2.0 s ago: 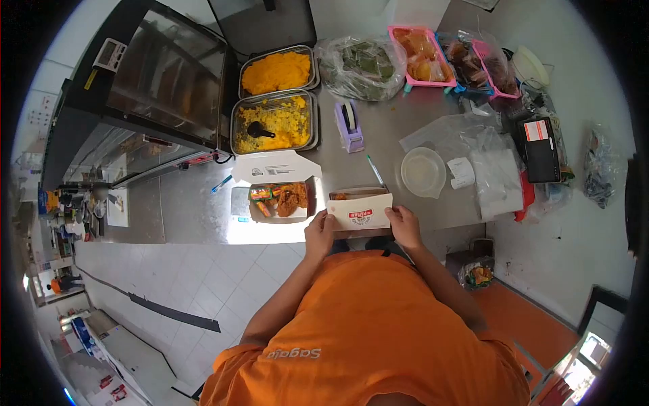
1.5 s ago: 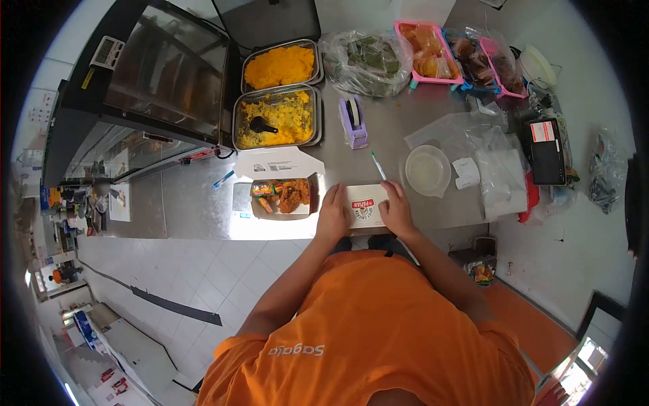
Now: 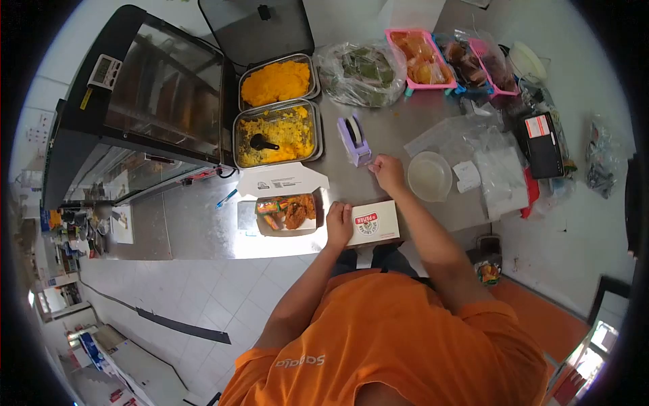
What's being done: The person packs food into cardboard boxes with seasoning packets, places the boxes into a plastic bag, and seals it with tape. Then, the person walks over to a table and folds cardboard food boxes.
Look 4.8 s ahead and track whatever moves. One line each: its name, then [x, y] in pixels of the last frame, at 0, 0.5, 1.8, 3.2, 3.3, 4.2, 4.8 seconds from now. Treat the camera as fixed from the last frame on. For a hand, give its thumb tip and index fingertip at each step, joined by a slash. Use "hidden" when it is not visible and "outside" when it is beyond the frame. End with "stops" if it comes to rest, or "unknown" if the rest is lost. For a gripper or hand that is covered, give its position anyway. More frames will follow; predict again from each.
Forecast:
cream and red cardboard food box: [373, 223] [376, 246] [381, 193] stops
cream and red cardboard food box: [286, 208] [286, 208] [297, 225] [313, 211] [314, 211] [316, 217] [316, 219]
left hand: [349, 206]/[348, 211] [370, 226]/[367, 228] [286, 267]/[278, 258] [284, 235]/[285, 241] [284, 235]/[285, 241] [289, 218]/[288, 214] [287, 214]/[290, 216]
right hand: [370, 165]/[376, 168] [376, 234]/[375, 225] [327, 245]/[314, 235] [333, 204]/[340, 205] [335, 204]/[342, 206] [319, 199]/[320, 189] [360, 151]/[377, 143]

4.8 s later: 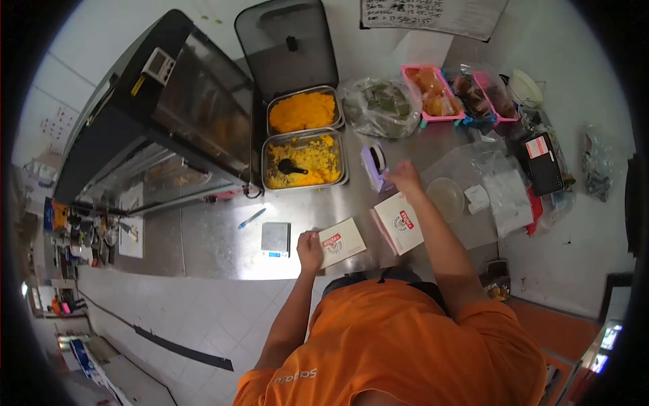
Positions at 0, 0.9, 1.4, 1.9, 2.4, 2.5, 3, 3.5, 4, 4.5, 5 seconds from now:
cream and red cardboard food box: [340, 242] [386, 258] [408, 230] [404, 220] stops
clear plastic bag: hidden hidden [510, 187] [549, 177] [557, 260] [544, 274] [517, 342] [490, 369] [493, 365] [476, 390] [471, 379]
left hand: [314, 235]/[316, 237] [386, 230]/[391, 232] [414, 206]/[411, 204] [511, 200]/[507, 166] [548, 270]/[552, 255] [527, 286]/[534, 276] [498, 338]/[510, 331] [484, 353]/[488, 352] [477, 368]/[482, 365] [466, 394]/[477, 388] [462, 358]/[474, 352]
right hand: [384, 177]/[398, 170] [400, 247]/[401, 223] [493, 196]/[498, 195] [552, 169]/[553, 174] [568, 252]/[565, 254] [563, 271]/[561, 272] [537, 334]/[532, 339] [519, 357]/[517, 361] [476, 376]/[475, 372] [471, 387]/[467, 388] [467, 401]/[469, 401]

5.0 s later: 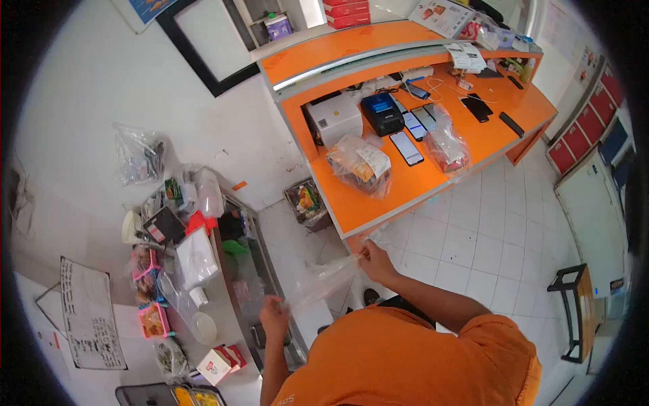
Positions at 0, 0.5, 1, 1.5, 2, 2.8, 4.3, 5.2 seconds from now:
cream and red cardboard food box: [214, 366] [214, 366] [214, 366] [214, 366] [214, 366] [214, 366] outside outside
clear plastic bag: [319, 279] [281, 309] [252, 379] outside outside outside outside outside
left hand: [292, 309]/[280, 300] [285, 329]/[271, 321] [251, 399]/[240, 397] outside outside outside outside outside
right hand: [362, 256]/[362, 251] [270, 321]/[268, 314] [245, 355]/[240, 351] [232, 387]/[226, 387] outside [246, 400]/[238, 402] outside [214, 384]/[187, 379]

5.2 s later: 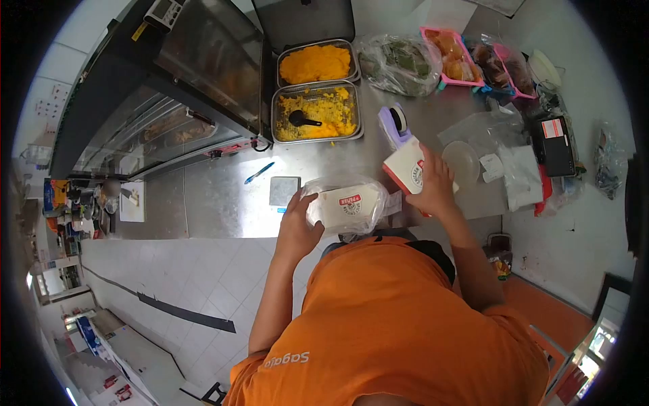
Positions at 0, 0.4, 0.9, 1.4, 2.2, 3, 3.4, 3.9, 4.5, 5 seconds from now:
cream and red cardboard food box: [414, 170] [326, 207] [344, 207] [377, 207] stops
clear plastic bag: [345, 206] [343, 233] [345, 218] [388, 213] [468, 178] [464, 184] [463, 187] [460, 181] [466, 187] [449, 180]
small clear packet: hidden hidden hidden hidden hidden [505, 100] [528, 75] hidden hidden hidden
left hand: [317, 224]/[310, 190] [315, 236]/[309, 193] [319, 232]/[307, 192] [334, 221]/[341, 192] [450, 192]/[441, 153] [438, 198]/[434, 155] [433, 199]/[434, 169] [418, 198]/[417, 161] [429, 201]/[430, 170] [449, 188]/[445, 175]
right hand: [411, 195]/[423, 145] [339, 239]/[332, 182] [356, 219]/[358, 189] [453, 188]/[457, 179] [505, 103]/[505, 102] [508, 97]/[509, 92] [531, 84]/[529, 82] [405, 205]/[406, 203] [485, 199]/[488, 157] [464, 183]/[462, 176]

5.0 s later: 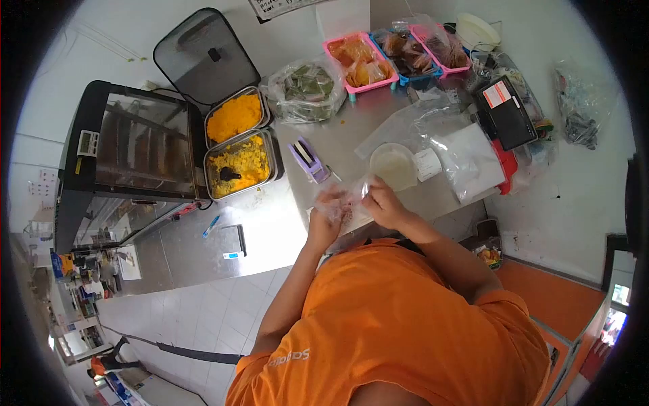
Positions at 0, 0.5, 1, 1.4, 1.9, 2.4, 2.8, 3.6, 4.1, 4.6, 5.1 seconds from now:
cream and red cardboard food box: [350, 217] [350, 217] [375, 194] [389, 126] [337, 148] [333, 213] [359, 217] [352, 218] stops
cream and red cardboard food box: hidden hidden hidden [423, 153] [369, 161] [354, 200] [377, 205] hidden hidden hidden hidden
clear plastic bag: [343, 205] [342, 210] [356, 205] [379, 124] [325, 149] [332, 213] [355, 219] [355, 214] [361, 222] [363, 231] [356, 228]
left hand: [346, 212]/[340, 200] [359, 227]/[342, 190] [361, 205]/[356, 201] [339, 59]/[355, 82] [319, 128]/[315, 135] [314, 211]/[323, 231] [351, 221]/[340, 227] [362, 222]/[364, 216] [358, 225]/[349, 221] [366, 231]/[365, 233] [355, 224]/[352, 231]
right hand: [357, 205]/[357, 197] [351, 208]/[349, 198] [359, 220]/[356, 214] [417, 176]/[441, 168] [461, 117]/[478, 104] [475, 99]/[480, 86] [449, 85]/[447, 87] [372, 190]/[368, 179] [376, 216]/[378, 209] [360, 225]/[363, 220] [357, 221]/[361, 218]

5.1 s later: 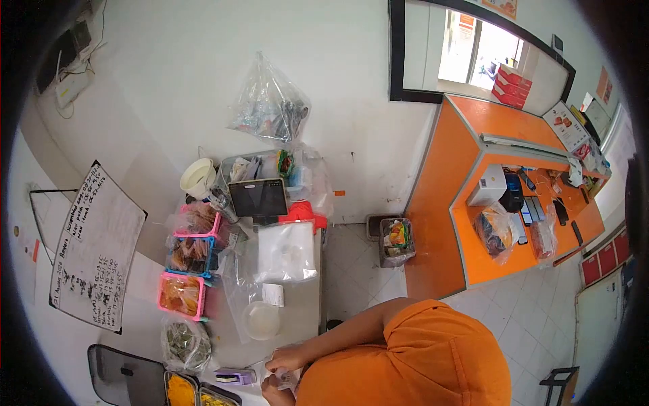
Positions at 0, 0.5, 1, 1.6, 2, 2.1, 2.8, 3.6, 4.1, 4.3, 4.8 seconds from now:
purple tape dispenser: [235, 377] [235, 377] [235, 377] [235, 377] [235, 377] [235, 377] [235, 377] [226, 381] [223, 392] [225, 398] [225, 398]
clear plastic bag: [285, 378] [282, 377] [283, 379] [280, 380] [278, 379] [279, 380] [287, 386] outside stops
white paper receipt: [273, 294] [273, 294] [273, 294] [273, 294] [273, 294] [273, 294] [270, 293] [271, 398] [275, 399] [273, 395] [275, 389]
left hand: [277, 380]/[284, 383] [279, 378]/[279, 379] [279, 378]/[277, 375] [277, 378]/[277, 376] [278, 378]/[277, 376] [279, 377]/[280, 376] [276, 393]/[276, 395] outside/[248, 404] outside outside/[256, 403] [263, 403]/[260, 397]
right hand: [279, 376]/[279, 371] [288, 377]/[288, 372] [284, 375]/[286, 375] [280, 376]/[278, 375] [279, 376]/[278, 374] [278, 374]/[278, 373] [264, 309]/[260, 302] [236, 378]/[240, 376] [254, 371]/[252, 366] [252, 362]/[251, 358] [238, 392]/[236, 391]

